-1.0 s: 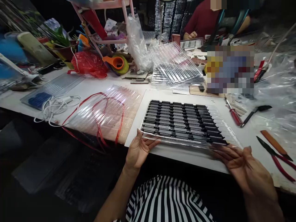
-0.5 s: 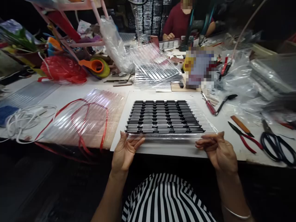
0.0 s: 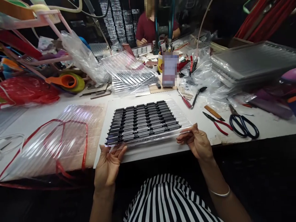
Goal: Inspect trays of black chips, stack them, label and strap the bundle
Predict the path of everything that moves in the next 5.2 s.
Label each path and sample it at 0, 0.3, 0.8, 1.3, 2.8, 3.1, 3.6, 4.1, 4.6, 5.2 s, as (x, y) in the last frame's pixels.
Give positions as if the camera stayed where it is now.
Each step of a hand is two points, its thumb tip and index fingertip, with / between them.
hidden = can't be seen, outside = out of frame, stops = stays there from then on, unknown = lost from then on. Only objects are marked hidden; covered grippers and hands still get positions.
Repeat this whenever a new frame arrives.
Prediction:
clear tray of black chips: (144, 123) (146, 123) (143, 127) (139, 132) (139, 128) (140, 127) (141, 127) (139, 126) (138, 124) (139, 124)
left hand: (103, 147)/(110, 141) (101, 146)/(109, 141) (96, 146)/(103, 138) (132, 166)/(123, 151) (115, 141)/(96, 128) (111, 135)/(95, 123) (112, 119)/(105, 110) (92, 118)/(97, 117) (85, 120)/(92, 118) (86, 120)/(94, 117)
right hand: (195, 124)/(181, 132) (196, 123)/(182, 132) (175, 155)/(164, 168) (175, 119)/(169, 114) (180, 127)/(178, 124) (180, 126)/(177, 124) (177, 122)/(175, 119) (171, 111)/(168, 106) (181, 109)/(174, 104) (180, 110)/(174, 105)

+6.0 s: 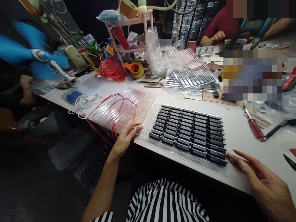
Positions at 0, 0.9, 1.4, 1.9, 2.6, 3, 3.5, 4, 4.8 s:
clear ribbed plastic cover tray: (121, 109) (106, 101) (129, 5) (185, 85) (187, 131) (184, 129) (186, 130) (187, 132) (185, 132)
left hand: (139, 128)/(141, 123) (110, 129)/(104, 129) (180, 148)/(183, 152) (117, 87)/(121, 81) (149, 120)/(151, 114) (159, 119)/(156, 109) (174, 124)/(173, 111) (188, 126)/(189, 115) (152, 127)/(149, 118)

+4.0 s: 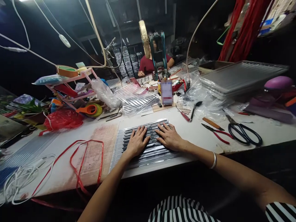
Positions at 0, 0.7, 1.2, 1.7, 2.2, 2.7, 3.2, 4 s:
clear tray of black chips: (147, 144) (146, 145) (158, 170) (149, 158) (145, 146) (147, 145) stops
clear ribbed plastic cover tray: (147, 142) (146, 144) (158, 169) (149, 158) (145, 146) stops
left hand: (149, 137)/(147, 128) (121, 155)/(117, 148) (115, 187)/(119, 172) (107, 160)/(112, 155) (114, 140)/(113, 148) (136, 142)/(132, 134) (138, 143)/(134, 132) (117, 156)/(119, 147)
right hand: (157, 139)/(155, 130) (166, 140)/(161, 131) (209, 165)/(183, 153) (192, 141)/(182, 135) (167, 128)/(170, 130) (153, 138)/(150, 129) (148, 147)/(146, 133) (168, 135)/(167, 128)

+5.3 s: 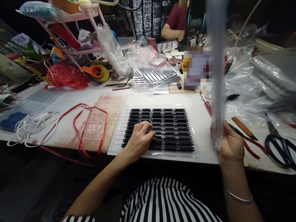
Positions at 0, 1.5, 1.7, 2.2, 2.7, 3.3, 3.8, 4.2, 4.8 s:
clear ribbed plastic cover tray: hidden (207, 69) (239, 66) (186, 74) (159, 129) (154, 128) stops
left hand: (154, 135)/(155, 136) (112, 96)/(123, 90) (169, 129)/(169, 110) (136, 118)/(137, 113) (117, 130)/(118, 125) (149, 129)/(146, 115) (149, 129)/(145, 115) (147, 128)/(145, 114) (146, 127)/(145, 114)

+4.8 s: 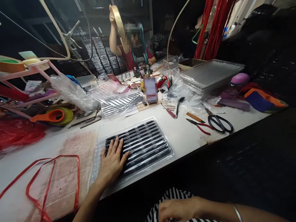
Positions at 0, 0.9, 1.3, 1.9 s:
clear tray of black chips: (135, 150) (138, 166) (146, 167) (132, 145)
clear ribbed plastic cover tray: (135, 149) (138, 165) (144, 167) (133, 144)
right hand: outside (169, 145)/(160, 138) (188, 161)/(172, 150) (152, 121)/(157, 128)

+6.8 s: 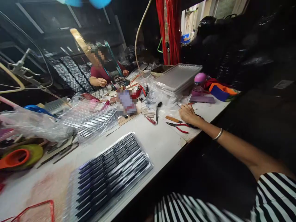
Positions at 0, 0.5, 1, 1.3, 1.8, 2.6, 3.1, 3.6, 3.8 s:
small white paper label: (180, 106) (181, 112) (158, 132) (153, 141) (152, 144) stops
black pen: (157, 115) (157, 115) (157, 115) (157, 115) (157, 115) (166, 141) (166, 136) (165, 139) (165, 139)
right hand: (180, 113)/(178, 115) (183, 111)/(184, 112) (163, 131)/(162, 131) (161, 141)/(157, 144) (157, 120)/(157, 121) (149, 143)/(149, 141) (149, 142)/(152, 144) (149, 146)/(151, 148) (150, 144)/(153, 147)

